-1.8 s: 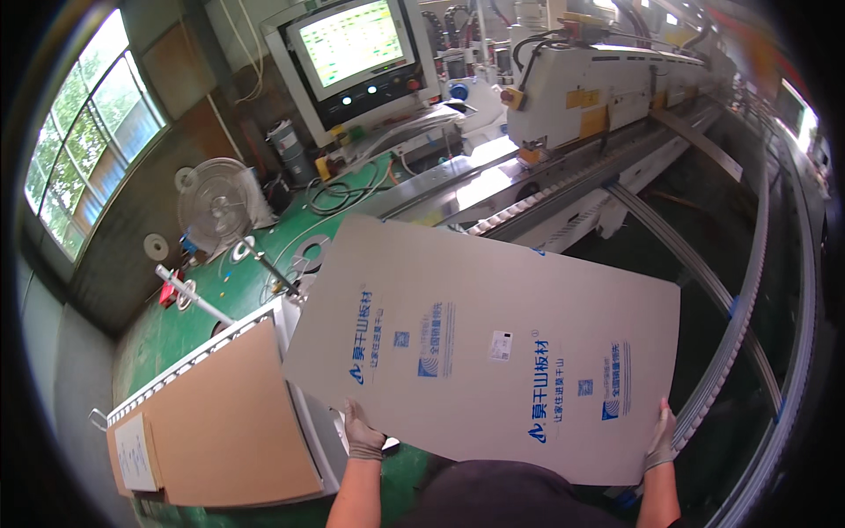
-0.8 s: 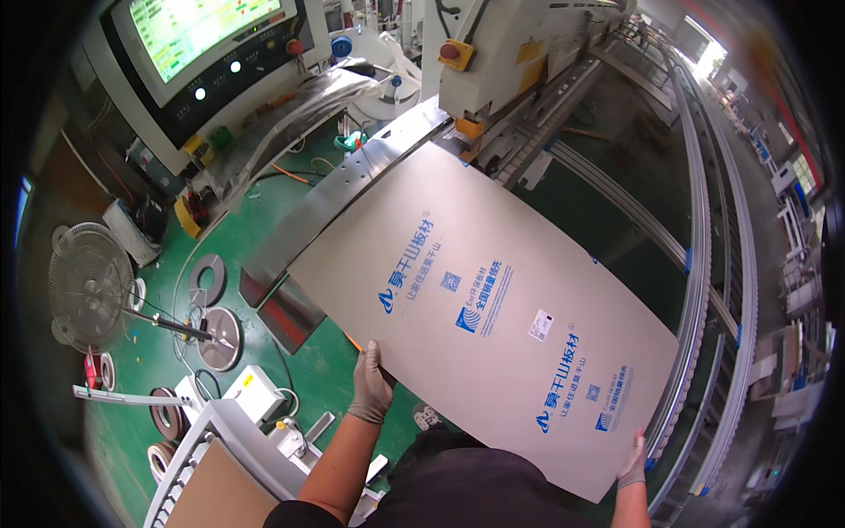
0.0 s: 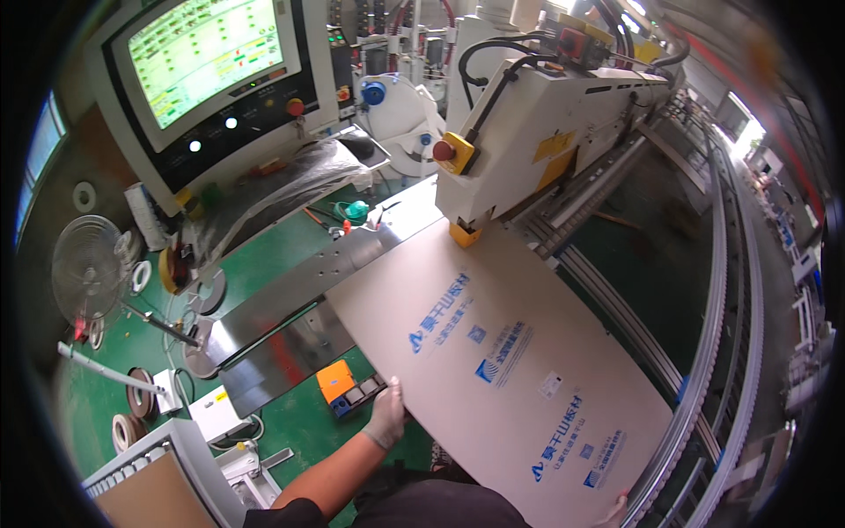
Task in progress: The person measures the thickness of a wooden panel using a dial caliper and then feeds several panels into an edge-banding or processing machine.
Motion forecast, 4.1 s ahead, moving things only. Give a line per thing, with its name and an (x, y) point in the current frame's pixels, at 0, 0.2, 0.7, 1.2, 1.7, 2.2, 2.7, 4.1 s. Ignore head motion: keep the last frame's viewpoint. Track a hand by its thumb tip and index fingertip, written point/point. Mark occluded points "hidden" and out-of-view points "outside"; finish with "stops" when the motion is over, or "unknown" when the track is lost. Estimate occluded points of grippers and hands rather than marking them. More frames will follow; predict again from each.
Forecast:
large white panel with blue print: (522, 363) (541, 347) (580, 323) hidden hidden hidden hidden hidden
left hand: (396, 376)/(417, 381) (421, 347)/(440, 353) (445, 462)/(433, 467) outside outside unknown
right hand: (625, 495)/(612, 492) (637, 474)/(626, 470) (517, 406)/(521, 392) outside outside outside unknown

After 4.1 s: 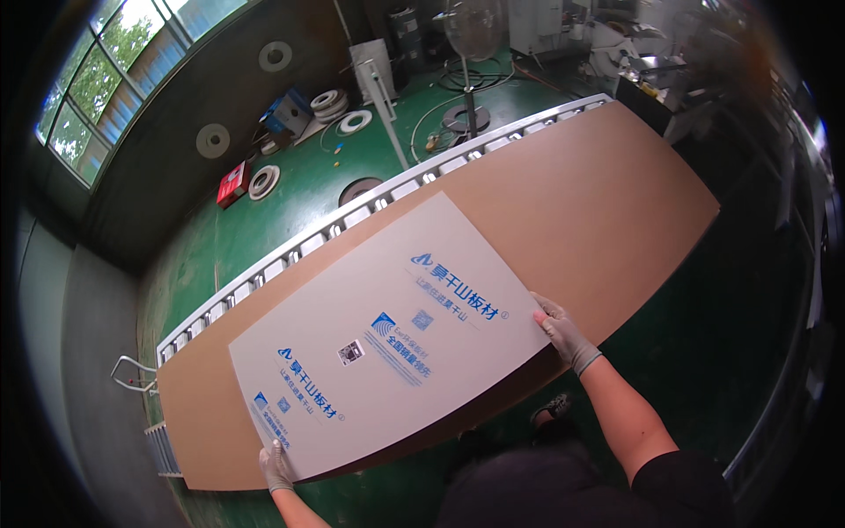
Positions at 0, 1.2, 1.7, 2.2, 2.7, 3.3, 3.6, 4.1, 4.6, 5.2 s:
large white panel with blue print: (376, 341) (388, 335) (429, 355) (562, 326) (629, 187) (655, 171) (671, 162) (683, 146) (685, 144) (703, 141)
left hand: (275, 439)/(275, 441) (262, 385)/(254, 390) (365, 442)/(361, 441) (453, 467)/(450, 441) (576, 357)/(560, 338) (608, 291)/(608, 280) (634, 272)/(629, 266) (657, 236)/(652, 237) (602, 264)/(589, 265) (681, 244)/(674, 252)
right hand: (533, 314)/(527, 297) (548, 368)/(554, 348) (572, 367)/(571, 361) (670, 302)/(661, 294) (705, 198)/(696, 197) (717, 196)/(714, 200) (726, 191)/(718, 183) (735, 201)/(731, 197) (733, 189)/(731, 190) (746, 191)/(742, 189)

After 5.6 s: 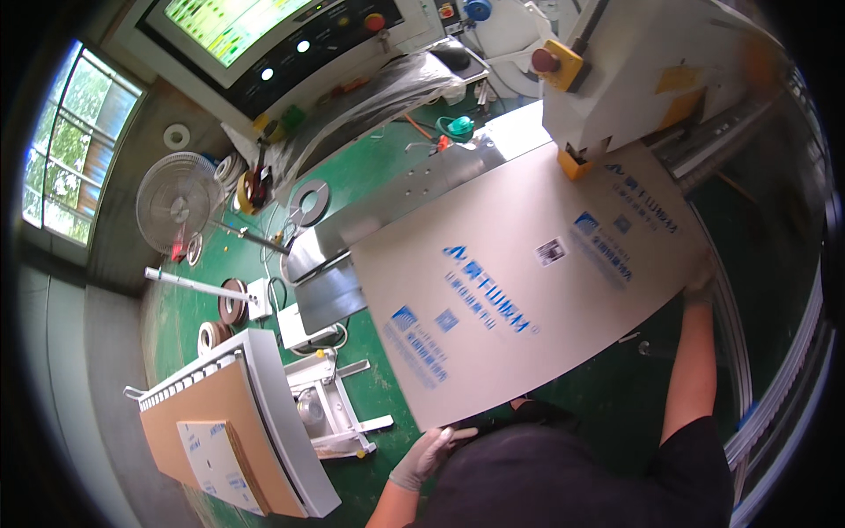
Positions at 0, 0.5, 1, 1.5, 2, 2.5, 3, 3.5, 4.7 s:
large white panel with blue print: (535, 264) (585, 243) (638, 210) (669, 214) hidden hidden hidden hidden hidden
smaller white panel with blue print: (211, 465) (211, 465) (211, 465) (211, 465) (218, 463) (215, 471) (234, 493) (268, 483) (430, 320)
left hand: (450, 430)/(472, 431) (425, 443)/(424, 444) (407, 474)/(409, 472) (296, 517)/(300, 517) (278, 504)/(287, 502) (278, 504)/(286, 508) (337, 508)/(350, 511) (323, 523)/(330, 512) (376, 415)/(386, 402)
right hand: (704, 250)/(691, 239) (613, 308)/(591, 296) (652, 282)/(630, 273) (610, 288)/(600, 295) (517, 396)/(519, 391) (381, 451)/(385, 442) (312, 482)/(320, 485) (346, 434)/(354, 441) (597, 321)/(577, 314)

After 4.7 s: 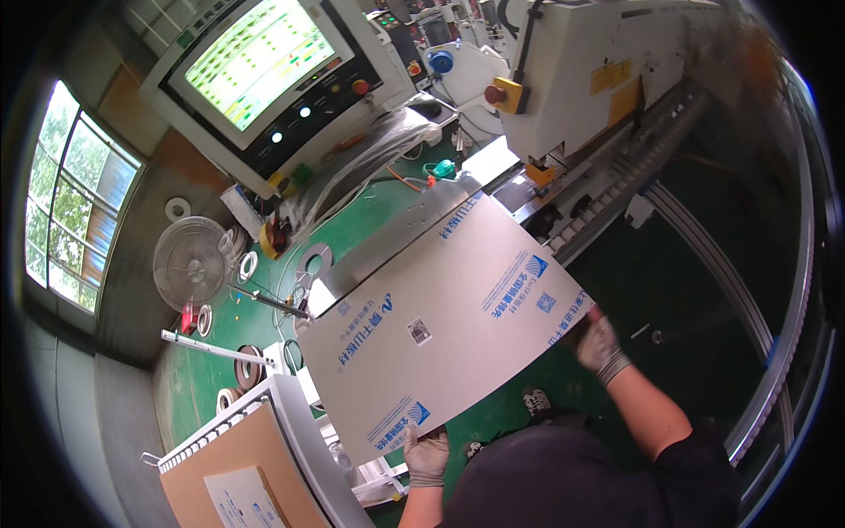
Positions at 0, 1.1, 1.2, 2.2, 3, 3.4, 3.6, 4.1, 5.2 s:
smaller white panel with blue print: (438, 323) (543, 242) (550, 238) hidden hidden hidden hidden hidden hidden
smaller white panel with blue print: (242, 502) (242, 502) (242, 502) (259, 499) (271, 515) outside (311, 523) (348, 474) (440, 327)
left hand: (405, 428)/(413, 415) (583, 360)/(585, 358) (580, 370)/(588, 366) outside outside outside outside outside (385, 444)/(396, 428)
right hand: (591, 302)/(572, 301) (631, 247)/(613, 240) (610, 265)/(593, 258) (517, 340)/(517, 338) (464, 398)/(468, 398) (390, 488)/(395, 487) (380, 494)/(387, 493) (427, 407)/(440, 411) (587, 305)/(580, 294)

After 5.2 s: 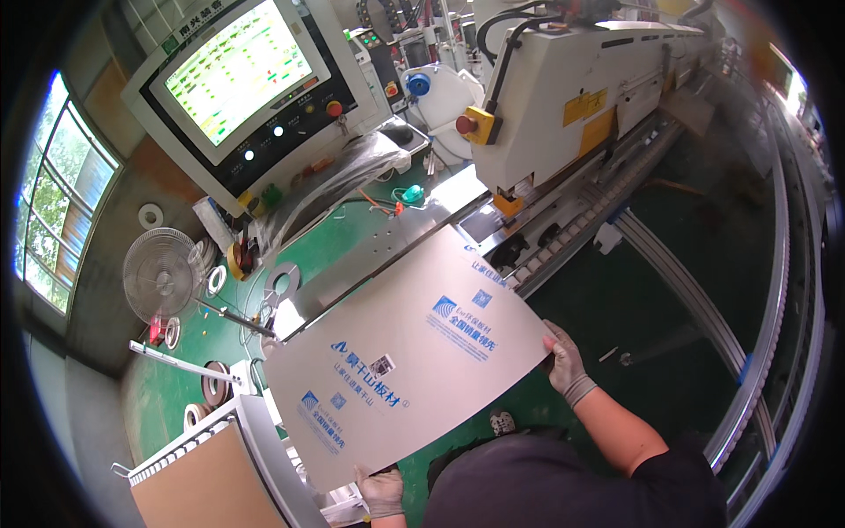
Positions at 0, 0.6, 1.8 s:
smaller white panel with blue print: (403, 354) (438, 326) (558, 249)
left hand: (352, 462)/(363, 447) (431, 446)/(447, 445) (438, 339)/(431, 355)
right hand: (547, 335)/(541, 323) (596, 278)/(592, 282) (597, 287)/(574, 279)

